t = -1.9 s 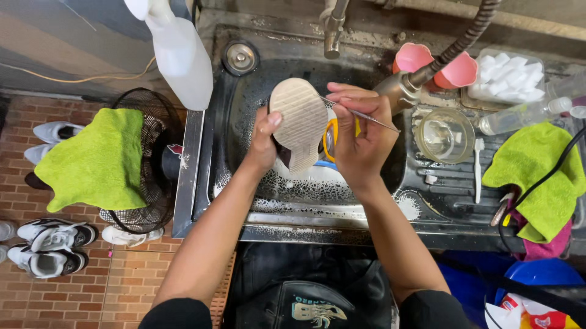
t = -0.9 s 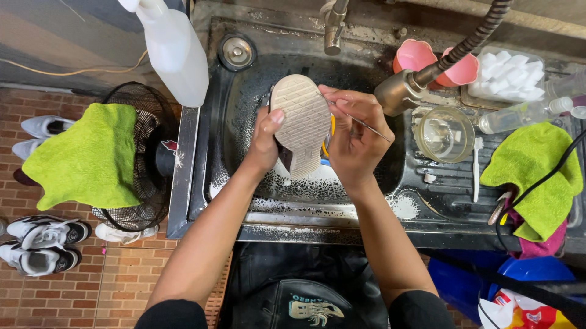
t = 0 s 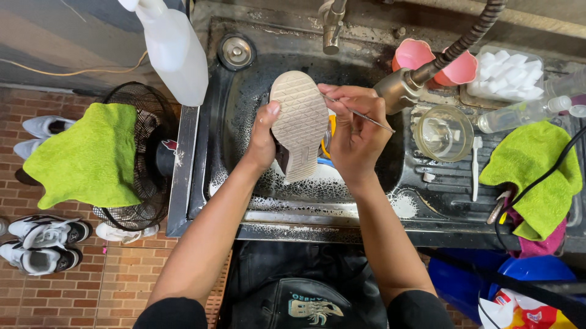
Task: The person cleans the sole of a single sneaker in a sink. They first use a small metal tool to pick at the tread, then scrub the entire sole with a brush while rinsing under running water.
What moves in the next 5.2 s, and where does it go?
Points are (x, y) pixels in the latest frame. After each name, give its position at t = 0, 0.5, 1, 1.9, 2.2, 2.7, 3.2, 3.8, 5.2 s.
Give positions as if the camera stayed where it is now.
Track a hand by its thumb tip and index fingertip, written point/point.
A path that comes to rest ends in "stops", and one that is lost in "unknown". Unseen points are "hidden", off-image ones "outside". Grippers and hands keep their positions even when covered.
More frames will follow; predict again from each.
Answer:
thin metal pick: (359, 114) (332, 123) (342, 112) (336, 114) (345, 108) (323, 120) (319, 127) (323, 121) (330, 119)
left hand: (280, 109)/(308, 112) (280, 103)/(310, 102) (291, 101)/(316, 105) (295, 99)/(319, 107) (290, 103)/(316, 106) (276, 98)/(305, 91) (278, 99)/(304, 87) (273, 97)/(301, 88) (279, 98)/(305, 92)
right hand: (337, 104)/(341, 109) (307, 114)/(313, 120) (317, 110)/(320, 114) (314, 109)/(320, 114) (326, 109)/(327, 113) (300, 117)/(308, 122) (294, 119)/(302, 126) (301, 115)/(308, 122) (307, 116)/(314, 122)

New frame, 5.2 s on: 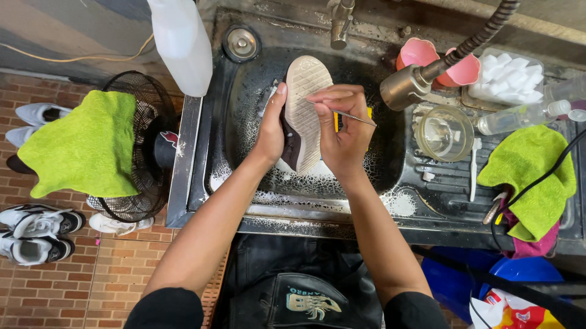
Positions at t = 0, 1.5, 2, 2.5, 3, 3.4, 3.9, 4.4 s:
thin metal pick: (341, 112) (352, 102) (367, 147) (400, 169) (412, 178) (374, 172) (367, 166) (367, 165)
left hand: (288, 90)/(314, 85) (288, 88)/(312, 87) (274, 80)/(299, 82) (261, 78)/(294, 80) (262, 81)/(301, 85) (290, 93)/(303, 89) stops
right hand: (318, 108)/(324, 114) (335, 102)/(336, 108) (362, 148)/(353, 152) (394, 168)/(384, 171) (402, 171)/(380, 169) (363, 168)/(354, 168) (358, 163)/(350, 164) (358, 161)/(350, 162)

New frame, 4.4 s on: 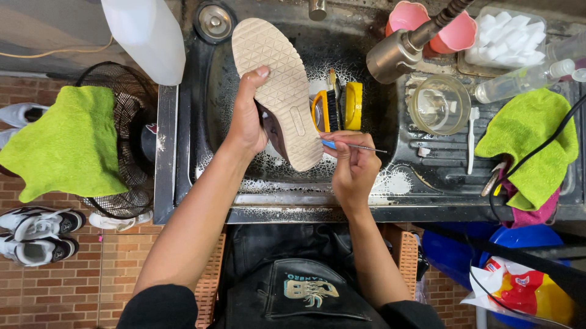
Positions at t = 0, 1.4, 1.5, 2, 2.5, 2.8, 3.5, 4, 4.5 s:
thin metal pick: (353, 146) (324, 126) (323, 128) (323, 138) (321, 139) (318, 137) (332, 130) (325, 129) (320, 133)
left hand: (267, 76)/(281, 68) (279, 84)/(290, 80) (279, 84)/(290, 78) (275, 83)/(291, 75) (272, 84)/(292, 75) (278, 87)/(296, 79) (283, 92)/(290, 79) (284, 89)/(291, 76) (280, 89)/(289, 83)
right hand: (343, 143)/(335, 145) (310, 119)/(319, 127) (307, 121)/(316, 130) (302, 123)/(307, 134) (301, 126)/(308, 140) (297, 127)/(308, 142) (314, 120)/(319, 129) (310, 120)/(316, 131) (306, 123)/(311, 136)

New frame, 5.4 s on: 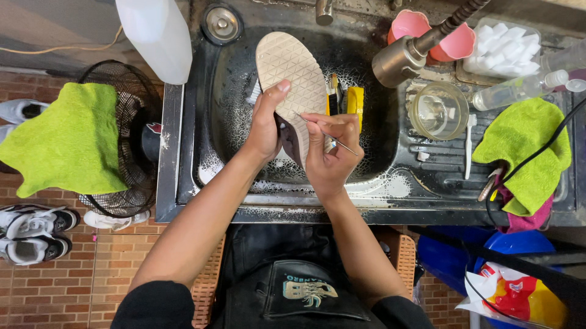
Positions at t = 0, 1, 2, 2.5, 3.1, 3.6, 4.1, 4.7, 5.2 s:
brown sneaker with beige sole: (294, 99) (289, 101) (302, 108) (300, 106) (298, 105) (289, 99) (295, 102) (285, 90) (294, 87)
thin metal pick: (327, 134) (360, 140) (369, 122) (359, 122) (353, 126) (394, 155) (432, 176) stops
small black brush: (341, 99) (341, 99) (341, 99) (341, 99) (341, 99) (341, 99) (341, 99) (341, 99) (355, 104)
left hand: (291, 85)/(302, 88) (273, 83)/(288, 75) (301, 114)/(298, 87) (299, 113)/(298, 85) (298, 108)/(297, 86) (288, 93)/(290, 83) (294, 89)/(291, 86) (281, 91)/(277, 89) (306, 105)/(295, 79)
right hand: (310, 125)/(318, 138) (344, 128)/(347, 134) (349, 116)/(361, 123) (339, 114)/(352, 122) (336, 117)/(344, 127) (385, 145)/(378, 142) (429, 185)/(440, 179) (415, 151)/(412, 144) (350, 111)/(348, 113)

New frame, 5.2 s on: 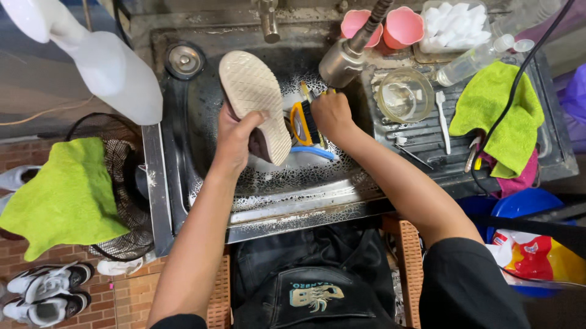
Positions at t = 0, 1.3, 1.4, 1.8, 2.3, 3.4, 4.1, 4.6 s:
brown sneaker with beige sole: (256, 106) (278, 129) (281, 131) (272, 127) (279, 125) (274, 128) (278, 128) (270, 126)
small black brush: (322, 108) (418, 94) (422, 105) (406, 92) (284, 85) (284, 87) (304, 81) (299, 73)
left hand: (270, 121)/(256, 99) (260, 98)/(278, 108) (264, 97)/(280, 110) (253, 96)/(269, 103) (257, 97)/(275, 97) (256, 95)/(272, 105) (267, 103)/(278, 113) (247, 90)/(265, 97)
right hand: (324, 114)/(322, 117) (431, 109)/(427, 108) (433, 118)/(430, 118) (425, 108)/(420, 105) (289, 70)/(295, 96) (294, 70)/(294, 99) (309, 69)/(310, 85) (304, 58)/(304, 87)

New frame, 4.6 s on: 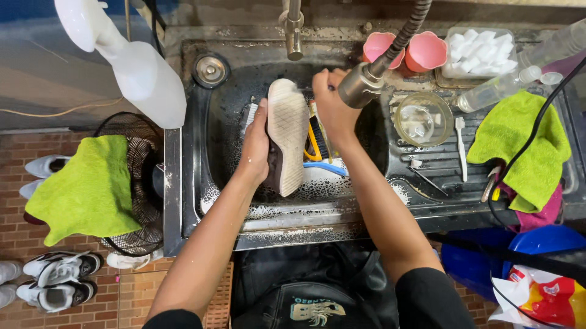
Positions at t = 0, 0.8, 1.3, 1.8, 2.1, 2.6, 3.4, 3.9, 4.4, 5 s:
brown sneaker with beige sole: (287, 137) (288, 135) (285, 134) (283, 131) (283, 131) (277, 128) (281, 125) (279, 126) (284, 130) (287, 131)
small black brush: (320, 89) (308, 92) (287, 109) (283, 113) (282, 115) (288, 110) (305, 99) (298, 100) (284, 116) (296, 108)
left hand: (268, 101)/(285, 109) (268, 94)/(286, 104) (268, 90)/(290, 104) (264, 101)/(283, 101) (263, 102)/(283, 102) (256, 99)/(272, 99) (251, 100)/(273, 97) (246, 100)/(268, 97) (256, 98)/(280, 97) (264, 103)/(287, 101)
right hand: (326, 75)/(323, 102) (320, 83)/(314, 109) (293, 98)/(297, 122) (289, 101)/(292, 125) (285, 104)/(294, 129) (295, 97)/(303, 120) (314, 87)/(321, 110) (309, 89)/(314, 112) (289, 102)/(300, 127) (303, 91)/(310, 118)

